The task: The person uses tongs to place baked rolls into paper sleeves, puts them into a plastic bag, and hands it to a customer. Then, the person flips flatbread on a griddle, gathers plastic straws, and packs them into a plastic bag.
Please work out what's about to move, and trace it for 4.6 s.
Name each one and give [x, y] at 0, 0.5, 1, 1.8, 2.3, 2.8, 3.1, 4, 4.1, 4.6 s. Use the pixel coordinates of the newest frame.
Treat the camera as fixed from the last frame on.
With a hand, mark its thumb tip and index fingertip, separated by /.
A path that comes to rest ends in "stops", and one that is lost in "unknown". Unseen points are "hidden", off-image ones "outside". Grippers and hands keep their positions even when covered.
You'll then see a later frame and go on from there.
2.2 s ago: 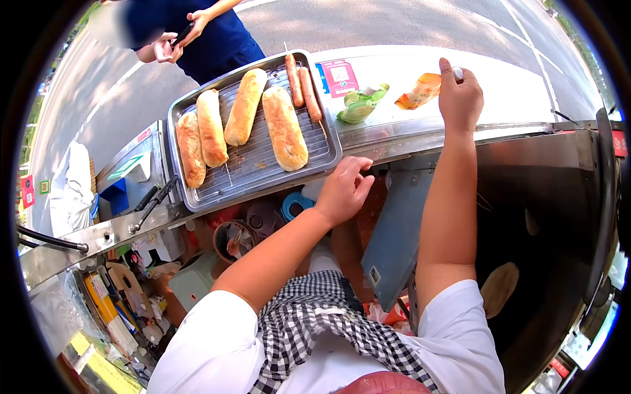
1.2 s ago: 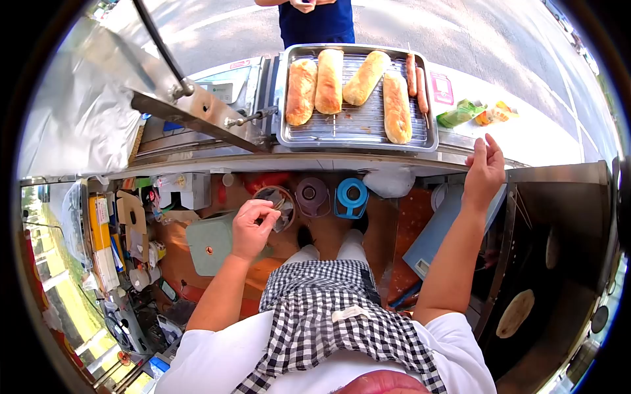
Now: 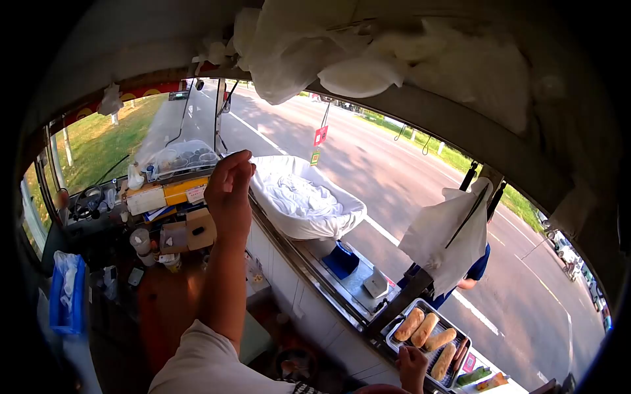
white paper sleeve: hidden hidden hidden hidden [144, 165] [214, 302] [232, 320] [223, 323] [214, 321] [226, 303]
white paper sleeve: hidden hidden hidden hidden [145, 175] [224, 314] [243, 332] [230, 336] [229, 334] [234, 336]
left hand: [244, 165]/[246, 155] [236, 48]/[239, 40] [270, 41]/[272, 39] [237, 36]/[233, 33] [126, 158]/[120, 154] [197, 306]/[192, 306] [224, 325]/[221, 325] [211, 329]/[212, 332] [206, 327]/[207, 330] [216, 303]/[217, 301]
right hand: [403, 350]/[401, 351] [352, 337]/[347, 344] [343, 354]/[339, 360] [344, 360]/[342, 364] [351, 360]/[349, 365] [312, 353]/[313, 355] [311, 365]/[313, 368] [296, 360]/[298, 363] [297, 363]/[299, 365] [295, 355]/[297, 356]

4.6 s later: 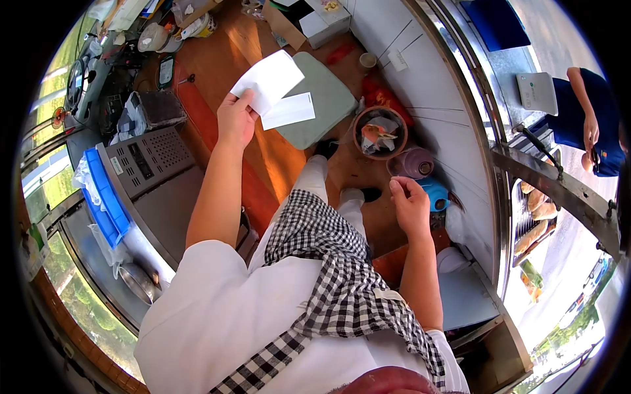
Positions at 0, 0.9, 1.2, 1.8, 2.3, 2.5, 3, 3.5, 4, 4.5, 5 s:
white paper sleeve: [268, 81] [457, 214] [479, 249] [490, 288] [473, 287] [463, 296] [438, 315] [422, 318] [422, 308] [411, 316] [421, 306]
metal tongs: hidden hidden hidden hidden hidden hidden [263, 359] [263, 359] [260, 352] [267, 360] [281, 362]
left hand: [248, 89]/[250, 83] [448, 227]/[456, 210] [481, 252]/[485, 251] [499, 276]/[505, 285] [498, 274]/[502, 273] [468, 288]/[477, 280] [452, 302]/[452, 299] [430, 322]/[429, 319] [433, 314]/[433, 310] [420, 323]/[422, 319] [430, 312]/[431, 309]
right hand: [394, 183]/[395, 180] [460, 223]/[465, 221] [486, 251]/[486, 255] [497, 289]/[495, 290] [483, 298]/[480, 292] [473, 307]/[471, 301] [445, 336]/[445, 329] [326, 356]/[324, 352] [257, 345]/[260, 342] [269, 345]/[272, 345] [280, 348]/[282, 348]

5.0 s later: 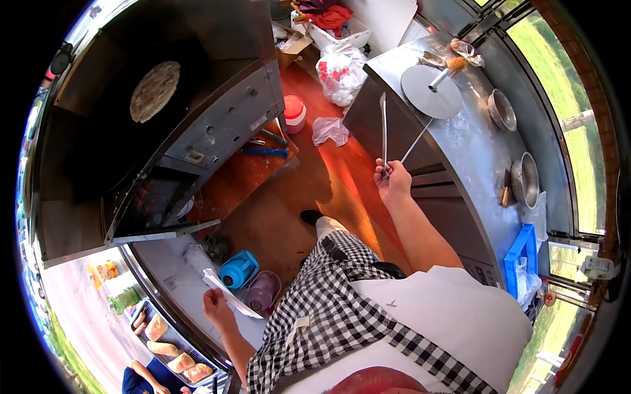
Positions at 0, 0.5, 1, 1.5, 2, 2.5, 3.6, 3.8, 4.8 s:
white paper sleeve: [231, 294] [216, 294] [200, 302] [212, 316] [215, 356] [225, 357] [208, 362] [203, 361] [188, 357]
metal tongs: [394, 140] [364, 99] [196, 274] [203, 318] [201, 352] [160, 350] [160, 363] [152, 365] [159, 365]
golden baked roll: [181, 362] [181, 362] [181, 362] [181, 362] [181, 362] [181, 362] [174, 366] [163, 370] [166, 375]
left hand: [217, 290]/[217, 291] [203, 304]/[200, 304] [193, 326]/[190, 326] [208, 347]/[201, 348] [211, 381]/[205, 382] [217, 382]/[213, 383] [204, 387]/[203, 388] [198, 384]/[197, 385] [181, 381]/[182, 382]
right hand: [390, 163]/[388, 163] [355, 151]/[347, 136] [249, 259]/[248, 251] [214, 304]/[212, 297] [201, 336]/[199, 329] [155, 332]/[158, 326] [152, 348]/[155, 342] [148, 350]/[151, 345] [155, 346]/[152, 342]

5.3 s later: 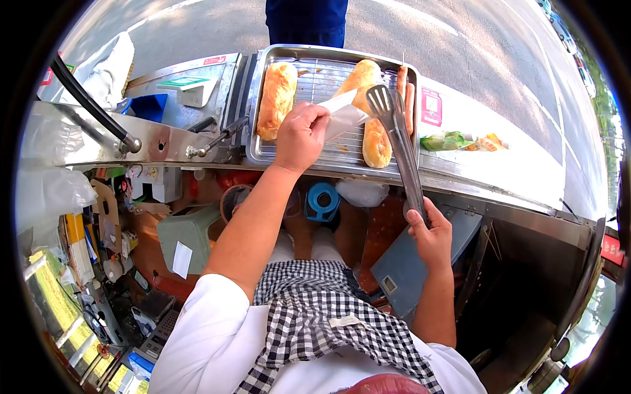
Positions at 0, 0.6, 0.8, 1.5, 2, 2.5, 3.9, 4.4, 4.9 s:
white paper sleeve: [341, 115] [349, 131] [338, 133] stops
white paper sleeve: [181, 259] [181, 259] [181, 259] [181, 259] [184, 255] [183, 256] [186, 249] [190, 246] [172, 239]
metal tongs: [400, 148] [416, 143] [400, 133] [282, 241] [261, 233] [254, 226] [245, 226] [247, 225] [231, 222]
golden baked roll: [365, 101] [382, 136] stops
left hand: [325, 118]/[326, 115] [336, 141]/[337, 128] [267, 189]/[262, 178] [190, 274]/[191, 272] [186, 259]/[182, 257] [181, 262]/[182, 264] [182, 250]/[177, 252] [182, 248]/[182, 246] [172, 243]/[171, 243]
right hand: [411, 211]/[415, 198] [416, 208]/[417, 198] [406, 205]/[405, 194] [293, 291]/[300, 285] [274, 275]/[285, 260] [267, 264]/[277, 248] [256, 259]/[265, 245] [258, 258]/[266, 245] [245, 257]/[252, 243]

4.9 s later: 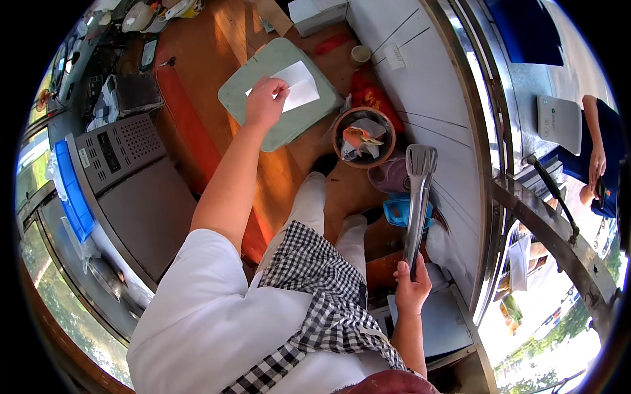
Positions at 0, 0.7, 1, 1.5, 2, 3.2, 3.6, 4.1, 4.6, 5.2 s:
white paper sleeve: [292, 87] [451, 273] [474, 295] [501, 292] [496, 279] [541, 281] [533, 289] [536, 289] [545, 278] [547, 275]
metal tongs: [417, 205] [444, 318] [461, 345] [526, 325] [546, 284] [548, 332] [544, 331] [546, 329] [544, 329] [538, 335]
browned baked roll: [535, 214] [535, 214] [535, 214] [535, 214] [544, 214] [573, 285] [570, 289] [572, 291] [566, 293] [553, 300]
left hand: [286, 91]/[284, 88] [425, 268]/[436, 276] [454, 291]/[468, 297] [495, 288]/[502, 288] [489, 282]/[492, 276] [542, 282]/[543, 277] [536, 289]/[537, 285] [543, 287]/[543, 283] [546, 278]/[549, 277] [549, 275]/[552, 272]
right hand: [402, 262]/[413, 250] [429, 323]/[440, 306] [442, 350]/[452, 334] [501, 336]/[495, 330] [530, 291]/[522, 289] [513, 347]/[517, 335] [509, 346]/[513, 335] [510, 344]/[514, 333] [507, 346]/[513, 336] [502, 348]/[504, 338]

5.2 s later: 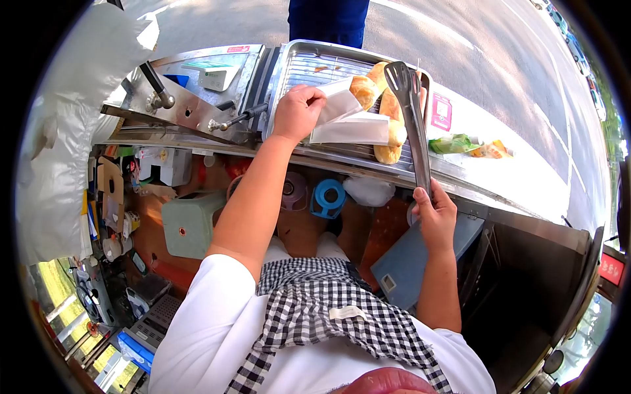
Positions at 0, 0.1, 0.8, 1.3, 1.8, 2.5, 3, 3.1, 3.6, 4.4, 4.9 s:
metal tongs: [413, 123] [422, 127] [319, 152] [290, 114] [281, 115] stops
browned baked roll: [361, 93] [373, 97] [383, 111] stops
translucent plastic bag: hidden hidden hidden hidden hidden [40, 176] [186, 258] [187, 257] [184, 257] [243, 260] [262, 233]
left hand: [323, 101]/[322, 97] [335, 99]/[335, 97] [251, 221]/[249, 210] [200, 256]/[197, 248] [146, 227]/[144, 218] [70, 214]/[71, 204] [163, 252]/[167, 241] [158, 259]/[161, 246] [166, 254]/[166, 238] [231, 247]/[233, 249] [212, 203]/[219, 213]
right hand: [418, 189]/[423, 178] [422, 191]/[426, 180] [336, 218]/[343, 201] [277, 136]/[310, 128] [267, 158]/[283, 141] [109, 273]/[90, 247] [193, 223]/[226, 194] [191, 231]/[220, 207] [194, 252]/[196, 217] [274, 267]/[291, 252] [308, 251]/[311, 251]

